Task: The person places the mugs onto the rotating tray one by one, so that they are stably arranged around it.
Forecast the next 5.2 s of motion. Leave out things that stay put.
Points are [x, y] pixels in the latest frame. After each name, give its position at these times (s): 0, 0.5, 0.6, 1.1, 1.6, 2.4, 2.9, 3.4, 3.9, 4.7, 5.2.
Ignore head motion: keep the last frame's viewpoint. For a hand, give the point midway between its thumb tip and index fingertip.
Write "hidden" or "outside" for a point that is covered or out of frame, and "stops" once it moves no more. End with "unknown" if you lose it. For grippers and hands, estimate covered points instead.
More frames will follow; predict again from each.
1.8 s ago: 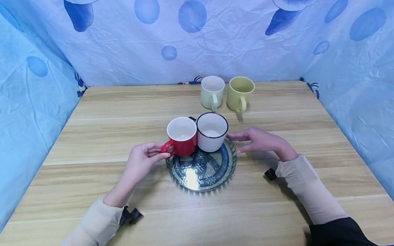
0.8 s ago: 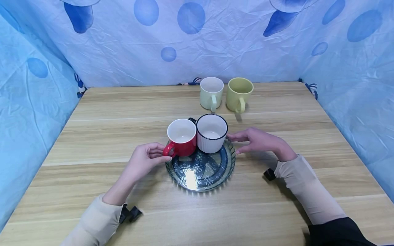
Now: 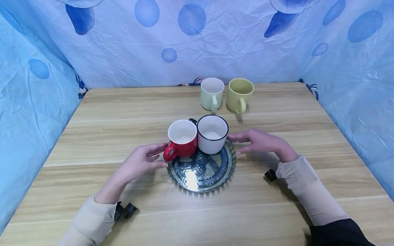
right hand: [229, 146] [230, 146] [231, 145] [242, 116] [245, 105] [239, 109] [240, 109] [242, 109] [247, 106] [253, 104] [254, 104]

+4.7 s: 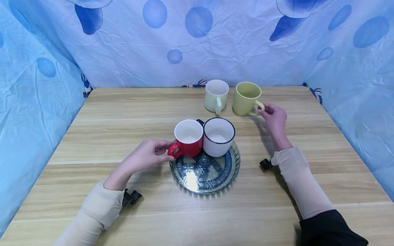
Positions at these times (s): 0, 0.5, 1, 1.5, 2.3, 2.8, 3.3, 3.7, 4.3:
yellow-green mug: [247, 98] [247, 99] [247, 100] [245, 96] [254, 91] [263, 95] [263, 105] [249, 122] [232, 143]
right hand: [258, 107] [259, 106] [260, 106] [259, 101] [273, 100] [287, 106] [289, 116] [277, 130] [259, 145]

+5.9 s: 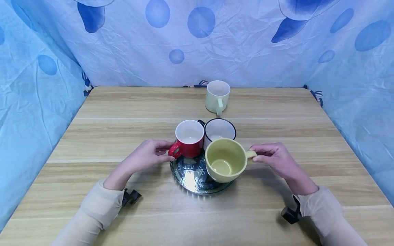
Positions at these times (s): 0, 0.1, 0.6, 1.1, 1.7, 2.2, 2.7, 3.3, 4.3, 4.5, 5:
red mug with white interior: [190, 139] [190, 139] [190, 139] [190, 139] [190, 139] [190, 139] [188, 141] [186, 143] [184, 149] stops
white ribbed mug with black rim: [219, 133] [219, 133] [219, 133] [219, 133] [219, 133] [219, 133] [218, 133] [215, 132] [209, 132] [208, 132] [206, 133]
yellow-green mug: [226, 161] [226, 161] [226, 163] [226, 163] [226, 164] [227, 164] [228, 162] [230, 159] [232, 154] [232, 152] [232, 150]
right hand: [248, 156] [247, 157] [247, 157] [245, 155] [239, 153] [239, 151] [239, 148] [238, 141] [233, 132] [232, 130] [231, 126]

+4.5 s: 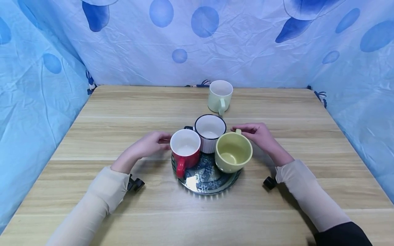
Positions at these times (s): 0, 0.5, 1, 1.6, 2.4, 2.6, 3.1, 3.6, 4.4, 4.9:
left hand: [170, 144] [171, 146] [171, 146] [170, 146] [168, 151] [169, 151] [171, 153] [173, 153] stops
right hand: [234, 131] [233, 126] [236, 118] [236, 114] [224, 111] [221, 111] [221, 112] [225, 112] [232, 107] [236, 105]

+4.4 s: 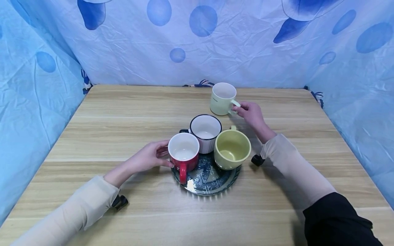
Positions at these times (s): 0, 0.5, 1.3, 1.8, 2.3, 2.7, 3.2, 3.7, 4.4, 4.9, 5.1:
red mug with white interior: [183, 152] [183, 152] [183, 152] [183, 152] [183, 152] [183, 152] [184, 155] [184, 158] [185, 159] stops
white ribbed mug with black rim: [206, 133] [206, 133] [206, 133] [206, 133] [206, 133] [206, 133] [200, 133] [195, 131] stops
round patterned rotating tray: [206, 168] [206, 168] [206, 168] [206, 168] [206, 168] [206, 168] [206, 169] [206, 170] [205, 177] [206, 184] [206, 188]
yellow-green mug: [232, 149] [232, 149] [232, 149] [232, 149] [232, 149] [232, 149] [232, 152] [231, 155] [232, 142] [233, 128] [232, 133]
pale mint mug: [223, 99] [225, 99] [228, 98] [239, 92] [242, 95] [237, 103] [232, 115] [230, 125] [232, 144] [231, 157] [231, 161]
right hand: [230, 107] [234, 105] [242, 103] [255, 98] [263, 103] [260, 111] [259, 122] [259, 131] [260, 149] [260, 160] [259, 162]

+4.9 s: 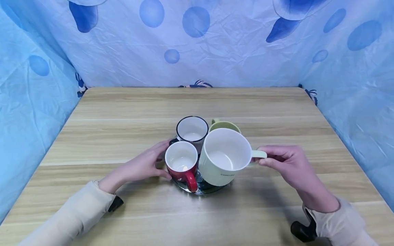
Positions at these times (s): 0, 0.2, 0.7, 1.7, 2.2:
pale mint mug: [225, 156] [224, 160] [221, 163] [216, 168] [215, 169]
right hand: [254, 158] [253, 160] [246, 166] [240, 172] [237, 172]

